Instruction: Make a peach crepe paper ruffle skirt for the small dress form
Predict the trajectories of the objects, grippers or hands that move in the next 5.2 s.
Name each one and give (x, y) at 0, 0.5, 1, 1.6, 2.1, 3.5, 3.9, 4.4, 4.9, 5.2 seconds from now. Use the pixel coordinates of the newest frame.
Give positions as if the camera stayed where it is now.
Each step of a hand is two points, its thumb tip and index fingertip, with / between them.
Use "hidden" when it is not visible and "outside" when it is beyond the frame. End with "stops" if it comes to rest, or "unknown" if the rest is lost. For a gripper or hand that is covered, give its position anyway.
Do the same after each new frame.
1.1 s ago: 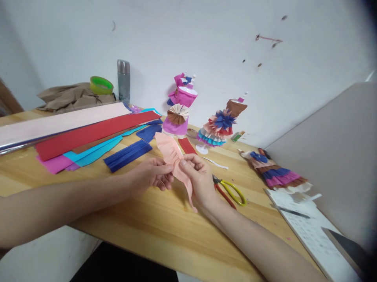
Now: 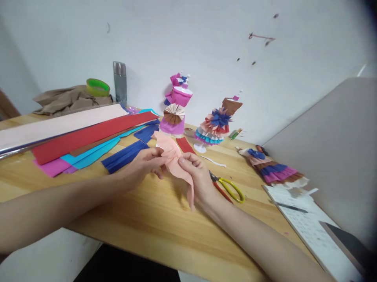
peach crepe paper ruffle: (174, 159) (173, 158) (165, 171) (156, 183) (161, 172) stops
thin white tape roll: hidden hidden hidden (169, 169) (168, 158) stops
left hand: (172, 159)/(169, 161) (170, 164)/(164, 172) (159, 143)/(161, 146) (164, 175)/(148, 179) (165, 162)/(156, 174) (171, 163)/(159, 173) (173, 164)/(163, 175) (169, 164)/(162, 174) (167, 163)/(157, 173) (168, 163)/(157, 173)
right hand: (178, 159)/(179, 160) (178, 159)/(180, 160) (169, 165)/(171, 168) (166, 174)/(165, 171) (173, 168)/(180, 168) (173, 167)/(177, 171) (174, 166)/(179, 170) (174, 166)/(181, 170) (178, 166)/(180, 170) (176, 167)/(179, 172)

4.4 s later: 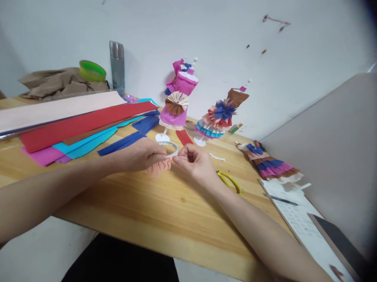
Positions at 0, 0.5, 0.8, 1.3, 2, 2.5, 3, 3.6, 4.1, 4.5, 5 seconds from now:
peach crepe paper ruffle: (161, 165) (162, 165) (162, 165) (162, 166) (165, 163) (176, 142) (176, 143) (170, 146) (168, 148) (168, 147) (161, 162)
left hand: (170, 156)/(162, 167) (168, 155)/(156, 165) (168, 155)/(157, 165) (171, 158)/(164, 169) (165, 147)/(171, 142) (175, 163)/(175, 155) (177, 164)/(167, 170) (177, 177)/(165, 181) (170, 152)/(160, 158) (162, 153)/(159, 153) (164, 146)/(159, 153)
right hand: (174, 158)/(181, 162) (178, 159)/(180, 162) (177, 160)/(179, 165) (175, 159)/(179, 162) (172, 161)/(173, 161) (181, 146)/(183, 147) (181, 145)/(183, 146) (177, 147)/(177, 150) (176, 148)/(176, 151) (176, 148)/(177, 149) (171, 159)/(170, 161)

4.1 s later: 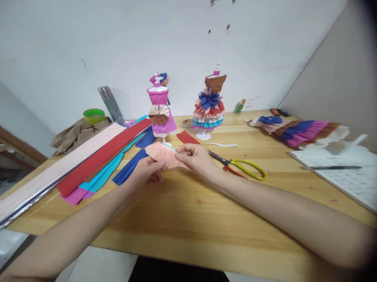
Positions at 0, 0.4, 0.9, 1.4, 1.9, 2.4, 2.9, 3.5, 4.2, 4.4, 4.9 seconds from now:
peach crepe paper ruffle: (167, 157) (167, 156) (165, 173) (164, 182) (166, 182) (163, 179) (164, 179) (164, 181) (166, 181) (165, 185) (164, 160)
thin white tape roll: hidden hidden (167, 160) (166, 163) (166, 162) (164, 159) (165, 160) (166, 162) (168, 163) (169, 168) hidden
left hand: (169, 162)/(164, 169) (165, 164)/(162, 165) (160, 158)/(160, 165) (169, 172)/(158, 182) (168, 170)/(160, 179) (165, 166)/(161, 177) (164, 168)/(160, 177) (166, 169)/(157, 178) (166, 171)/(156, 178) (165, 176)/(153, 182) (140, 142)/(144, 145)
right hand: (174, 155)/(176, 157) (174, 155)/(177, 156) (174, 166)/(174, 169) (175, 171)/(168, 169) (176, 170)/(174, 161) (175, 169)/(182, 173) (175, 169)/(178, 174) (177, 168)/(184, 173) (176, 169)/(182, 168) (178, 173)/(171, 166) (169, 165)/(177, 167)

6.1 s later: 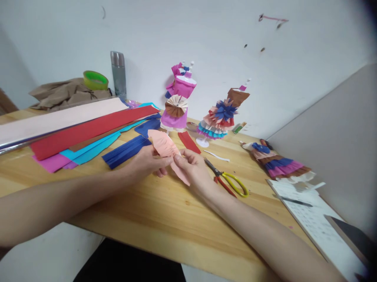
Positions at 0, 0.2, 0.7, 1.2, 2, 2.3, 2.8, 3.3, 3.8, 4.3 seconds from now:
peach crepe paper ruffle: (168, 149) (167, 150) (168, 149) (167, 149) (168, 149) (169, 161) (156, 177) (154, 176) (156, 183) (174, 176)
thin white tape roll: hidden hidden hidden hidden hidden (170, 146) (169, 162) (169, 165) (170, 169) (160, 152)
left hand: (174, 159)/(172, 160) (171, 161)/(171, 164) (174, 163)/(172, 167) (174, 167)/(173, 167) (175, 180)/(169, 180) (171, 157)/(169, 163) (168, 170)/(153, 175) (167, 169)/(161, 178) (161, 174)/(154, 181) (163, 168)/(157, 174)
right hand: (173, 155)/(173, 160) (172, 156)/(173, 161) (172, 156)/(174, 161) (171, 156)/(174, 160) (174, 154)/(176, 159) (173, 159)/(173, 162) (170, 169)/(163, 167) (169, 170)/(167, 163) (174, 184)/(161, 163) (174, 189)/(167, 153)

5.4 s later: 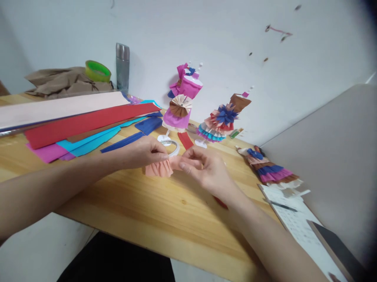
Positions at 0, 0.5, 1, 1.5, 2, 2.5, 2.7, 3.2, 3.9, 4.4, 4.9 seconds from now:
left hand: (167, 158)/(156, 166) (167, 158)/(155, 165) (168, 159)/(156, 167) (167, 160)/(154, 167) (169, 162)/(160, 172) (168, 161)/(152, 161) (167, 159)/(152, 160) (168, 158)/(154, 163) stops
right hand: (179, 162)/(184, 166) (177, 165)/(175, 171) (175, 163)/(172, 165) (175, 162)/(180, 165) (175, 161)/(182, 166) (180, 158)/(184, 162) (180, 159)/(181, 163) (176, 162)/(177, 168) (177, 162)/(182, 164) (180, 159)/(185, 160) (179, 159)/(180, 165)

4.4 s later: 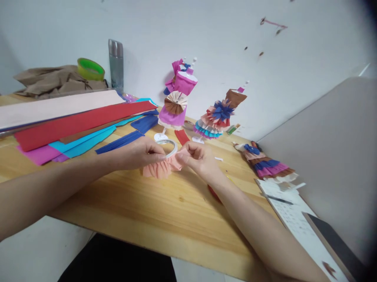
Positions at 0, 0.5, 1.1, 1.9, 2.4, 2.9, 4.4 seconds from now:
left hand: (165, 158)/(149, 160) (164, 156)/(150, 162) (163, 158)/(150, 164) (167, 158)/(155, 167) (167, 157)/(158, 166) (167, 157)/(156, 167) (166, 165)/(150, 168)
right hand: (176, 157)/(181, 158) (175, 158)/(176, 163) (174, 156)/(179, 161) (176, 155)/(183, 158) (177, 157)/(180, 162) (180, 154)/(179, 157) (178, 162)/(190, 162)

